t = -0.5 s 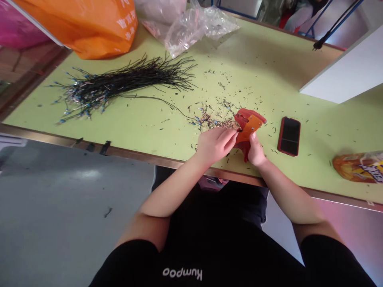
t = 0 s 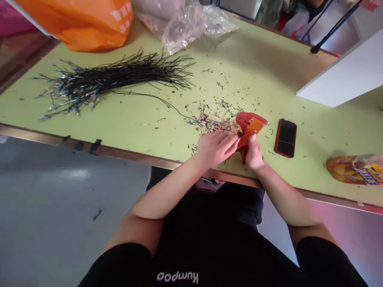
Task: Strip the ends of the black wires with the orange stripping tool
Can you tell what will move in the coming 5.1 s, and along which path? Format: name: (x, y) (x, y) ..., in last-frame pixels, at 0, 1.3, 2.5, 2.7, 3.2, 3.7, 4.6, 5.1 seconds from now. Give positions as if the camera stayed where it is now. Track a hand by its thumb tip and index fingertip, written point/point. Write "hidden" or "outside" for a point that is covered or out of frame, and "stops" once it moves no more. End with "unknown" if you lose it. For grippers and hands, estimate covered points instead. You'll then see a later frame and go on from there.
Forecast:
orange wire stripping tool: (249, 131) (246, 138) (244, 137) (250, 138) (248, 133) stops
thin black wire: (239, 136) (226, 125) (223, 127) (224, 126) (229, 123) (236, 132) (239, 136) (239, 137)
left hand: (236, 139)/(234, 141) (221, 125)/(222, 126) (220, 126)/(222, 127) (211, 122)/(215, 124) (225, 127)/(226, 128) (232, 134)/(232, 136) (234, 139)/(236, 140) (235, 139)/(236, 141)
right hand: (253, 133)/(233, 138) (257, 135)/(234, 151) (243, 143)/(238, 156) (263, 145)/(246, 155) (254, 138)/(231, 144) (253, 132)/(232, 130) (254, 132)/(234, 129) (253, 133)/(232, 132)

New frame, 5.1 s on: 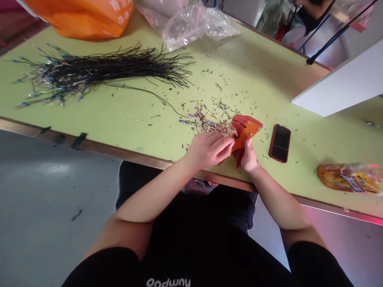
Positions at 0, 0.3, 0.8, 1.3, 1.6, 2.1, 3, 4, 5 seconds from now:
orange wire stripping tool: (245, 134) (243, 134) (250, 133) (241, 139) (239, 140) (242, 139) (241, 140) (239, 139) (245, 133)
thin black wire: (235, 140) (234, 139) (229, 133) (222, 127) (222, 129) (223, 128) (225, 128) (220, 125) (232, 131)
left hand: (231, 141)/(232, 143) (230, 142)/(231, 143) (225, 135)/(226, 137) (220, 128)/(219, 129) (218, 129)/(219, 131) (217, 127)/(220, 128) (219, 129)/(223, 130) (215, 128)/(220, 126) (226, 136)/(228, 136)
right hand: (249, 136)/(228, 135) (248, 137)/(228, 150) (262, 130)/(235, 145) (253, 137)/(230, 156) (247, 137)/(229, 156) (253, 137)/(233, 154) (249, 139)/(231, 155) (237, 144)/(231, 157) (249, 136)/(229, 141)

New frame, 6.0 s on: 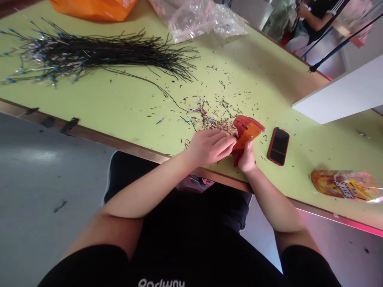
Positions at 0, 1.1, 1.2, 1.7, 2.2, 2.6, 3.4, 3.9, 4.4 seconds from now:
orange wire stripping tool: (247, 134) (238, 139) (240, 137) (238, 138) (237, 139) (240, 137) (243, 133) stops
thin black wire: (236, 138) (222, 121) (224, 122) (222, 124) (220, 123) (220, 123) (232, 130) (233, 134) (234, 135)
left hand: (231, 141)/(233, 144) (219, 123)/(222, 123) (218, 125)/(224, 124) (218, 124)/(221, 124) (215, 124)/(217, 123) (215, 122)/(216, 124) (226, 133)/(228, 134) (230, 135)/(230, 139) (229, 137)/(230, 139)
right hand: (251, 139)/(230, 138) (253, 134)/(224, 151) (256, 133)/(226, 149) (252, 135)/(225, 150) (239, 137)/(229, 154) (247, 142)/(231, 154) (253, 136)/(227, 146) (253, 134)/(225, 135) (253, 135)/(227, 130)

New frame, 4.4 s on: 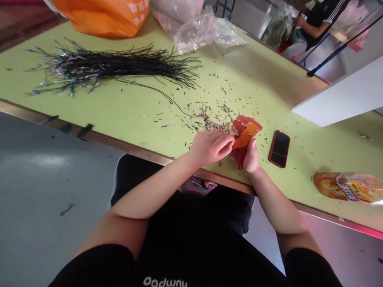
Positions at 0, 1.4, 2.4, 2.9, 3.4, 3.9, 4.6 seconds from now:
orange wire stripping tool: (245, 135) (252, 135) (243, 141) (242, 142) (241, 141) (246, 142) (240, 142)
thin black wire: (235, 138) (228, 128) (227, 130) (225, 131) (224, 132) (227, 131) (226, 128)
left hand: (231, 140)/(232, 142) (224, 131)/(225, 132) (221, 130)/(225, 130) (221, 132)/(221, 130) (220, 132)/(222, 130) (219, 129)/(222, 129) (219, 128)/(222, 128)
right hand: (254, 137)/(228, 133) (266, 133)/(240, 148) (255, 139)/(232, 155) (249, 142)/(234, 158) (246, 144)/(235, 161) (260, 147)/(241, 162) (255, 141)/(226, 155)

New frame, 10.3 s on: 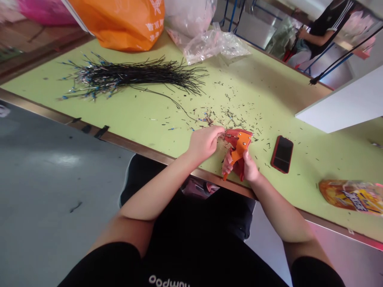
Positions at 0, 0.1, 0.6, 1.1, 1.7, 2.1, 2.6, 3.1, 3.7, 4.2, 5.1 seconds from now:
orange wire stripping tool: (239, 146) (241, 145) (250, 142) (240, 144) (241, 144) (240, 144) (239, 147) (243, 147) (265, 142) (250, 143) (241, 145)
thin black wire: (226, 133) (226, 133) (224, 130) (226, 131) (227, 131) (226, 132) (224, 134) (224, 133) (219, 125) (222, 129) (227, 133)
left hand: (214, 135)/(224, 134) (213, 133)/(223, 133) (214, 130)/(220, 134) (214, 132)/(222, 132) (215, 132)/(223, 133) (213, 133)/(223, 133) (210, 135)/(222, 132) (211, 133)/(222, 135) (211, 124)/(215, 127) (215, 129)/(218, 131) (223, 134)/(224, 135)
right hand: (245, 148)/(230, 162) (247, 148)/(231, 163) (260, 141)/(238, 154) (243, 147)/(231, 159) (241, 146)/(234, 161) (237, 148)/(234, 162) (232, 152)/(232, 163) (245, 158)/(232, 163) (262, 147)/(251, 149) (251, 148)/(235, 154) (241, 148)/(230, 157)

